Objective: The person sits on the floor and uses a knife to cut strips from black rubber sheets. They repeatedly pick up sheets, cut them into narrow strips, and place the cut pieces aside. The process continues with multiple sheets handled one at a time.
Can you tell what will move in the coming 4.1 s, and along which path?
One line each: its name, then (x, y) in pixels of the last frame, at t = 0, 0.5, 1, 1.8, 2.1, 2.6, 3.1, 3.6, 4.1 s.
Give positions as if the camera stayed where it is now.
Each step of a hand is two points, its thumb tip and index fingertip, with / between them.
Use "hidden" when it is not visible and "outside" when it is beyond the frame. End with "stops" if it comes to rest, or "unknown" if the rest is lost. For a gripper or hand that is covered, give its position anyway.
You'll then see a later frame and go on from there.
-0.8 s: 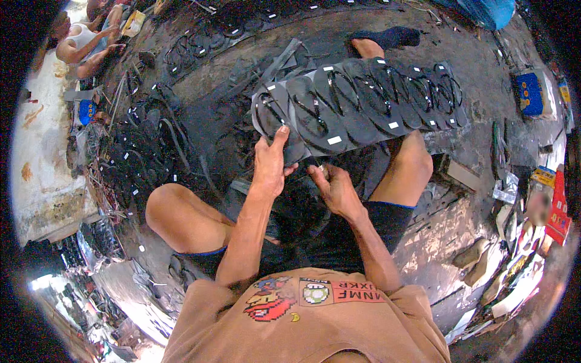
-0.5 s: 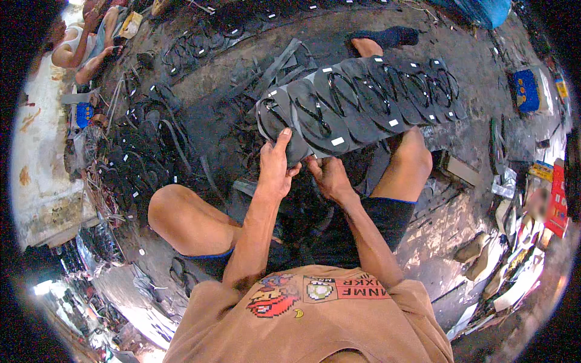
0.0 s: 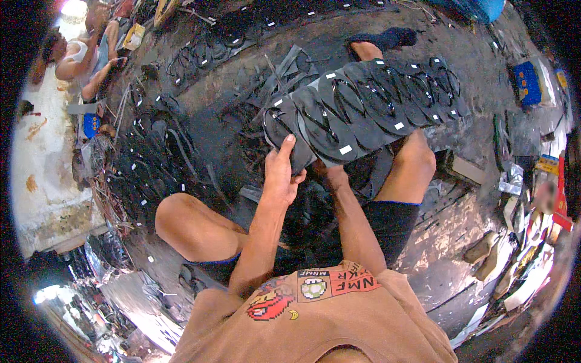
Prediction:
long knife: (301, 127) (267, 95) (311, 136) (237, 214) (276, 224) (333, 236) (270, 197) (250, 198) (254, 95)
black flip-flop: (285, 132) (229, 175) (254, 267) (247, 274) (216, 201) (227, 205) (242, 210) (246, 230) (262, 205)
black flip-flop: (325, 123) (321, 138) stops
left hand: (289, 136)/(293, 145) (261, 205)/(237, 190) (227, 219)/(238, 210) (237, 243)/(241, 231) (191, 221)/(180, 203) (258, 220)/(250, 206) (287, 247)/(270, 218) (264, 247)/(248, 223) (299, 263)/(256, 220)
right hand: (308, 145)/(312, 131) (267, 122)/(260, 137) (328, 213)/(317, 200) (284, 234)/(295, 227) (305, 151)/(298, 156) (358, 274)/(360, 268) (315, 227)/(315, 222) (296, 230)/(299, 223) (255, 148)/(256, 146)

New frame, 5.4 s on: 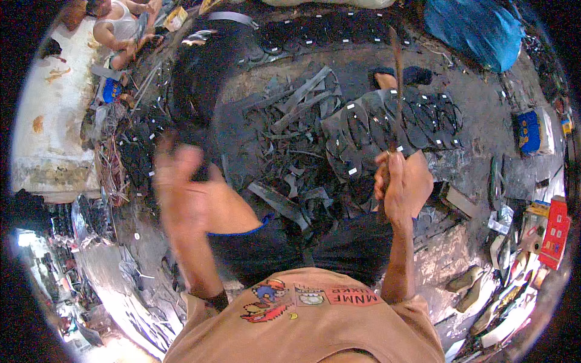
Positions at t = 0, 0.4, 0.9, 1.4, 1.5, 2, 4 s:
long knife: (398, 123) (335, 231) (404, 211) (454, 191) (460, 199) (341, 185) (321, 124)
black flip-flop: (202, 86) (257, 171) (271, 200) hidden hidden hidden hidden
black flip-flop: (342, 147) (342, 147) (342, 147) (342, 147) (342, 147) (305, 128) (265, 233)
left hand: (221, 161)/(220, 142) (264, 174)/(267, 163) (305, 236)/(295, 199) (347, 154)/(330, 152) (364, 156)/(345, 155) (315, 134)/(302, 137) (249, 184)/(259, 175)
right hand: (391, 158)/(373, 164) (354, 263)/(352, 259) (348, 214)/(347, 214) (447, 206)/(436, 206) (443, 214)/(436, 213) (340, 205)/(342, 212) (317, 195)/(325, 170)

